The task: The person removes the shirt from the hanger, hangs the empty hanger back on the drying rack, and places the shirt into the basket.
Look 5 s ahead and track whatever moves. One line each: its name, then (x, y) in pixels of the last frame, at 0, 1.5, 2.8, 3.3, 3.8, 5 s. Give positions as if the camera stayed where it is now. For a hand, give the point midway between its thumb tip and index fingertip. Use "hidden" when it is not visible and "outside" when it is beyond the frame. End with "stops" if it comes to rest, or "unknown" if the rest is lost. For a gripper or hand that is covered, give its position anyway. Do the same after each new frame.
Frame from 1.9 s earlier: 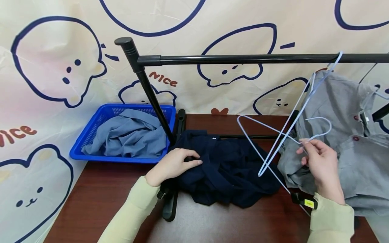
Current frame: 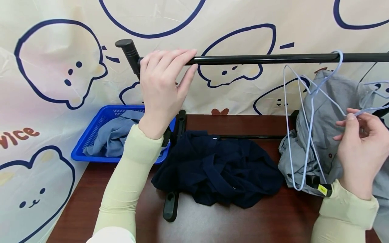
light blue wire hanger: (328, 124) (345, 114) (336, 113) (335, 118) (339, 121) (339, 121)
right hand: (345, 113) (372, 89) (362, 89) (372, 90) (342, 102) (270, 147)

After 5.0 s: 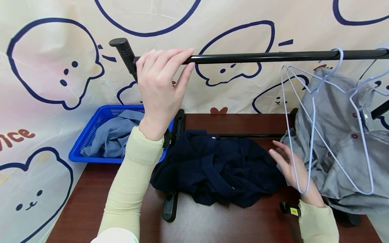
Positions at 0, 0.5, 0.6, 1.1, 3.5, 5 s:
navy shirt: (216, 167) (216, 167) (216, 167) (216, 167) (208, 162) (178, 158)
left hand: (189, 55) (188, 59) (189, 68) (209, 132) unknown
right hand: (269, 145) (240, 165) (238, 168) (237, 171) (213, 151) (189, 148)

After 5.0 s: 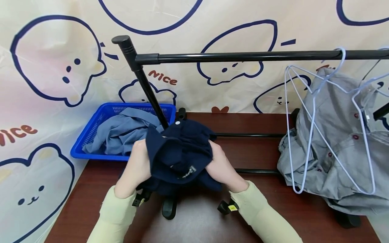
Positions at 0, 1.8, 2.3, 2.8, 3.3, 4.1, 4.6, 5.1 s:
navy shirt: (179, 157) (113, 121) (119, 126) (116, 130) (125, 132) stops
right hand: (190, 147) (129, 116) (141, 121) (143, 114) (132, 129) (136, 131) unknown

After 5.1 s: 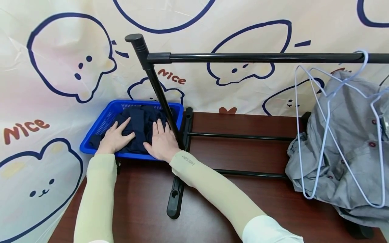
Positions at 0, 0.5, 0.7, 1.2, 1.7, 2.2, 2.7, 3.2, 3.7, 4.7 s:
navy shirt: (136, 130) (136, 129) (135, 129) (137, 129) (125, 131) stops
left hand: (128, 124) (129, 123) (129, 123) (126, 120) (116, 89) (142, 81) (203, 73) (235, 66) (235, 57) (234, 54)
right hand: (145, 132) (147, 140) (148, 141) (150, 143) (157, 145) (175, 138) (191, 132) (207, 129) (225, 129) (279, 134)

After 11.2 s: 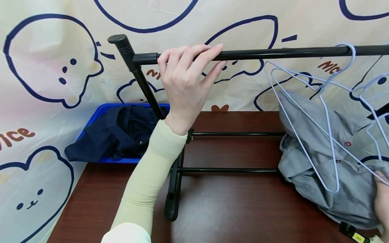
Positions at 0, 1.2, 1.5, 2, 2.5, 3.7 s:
grey button-up shirt: hidden (293, 153) (279, 150) (261, 148) (248, 147) (211, 184)
light blue wire hanger: hidden (302, 138) (287, 136) (270, 135) (257, 132) (214, 157)

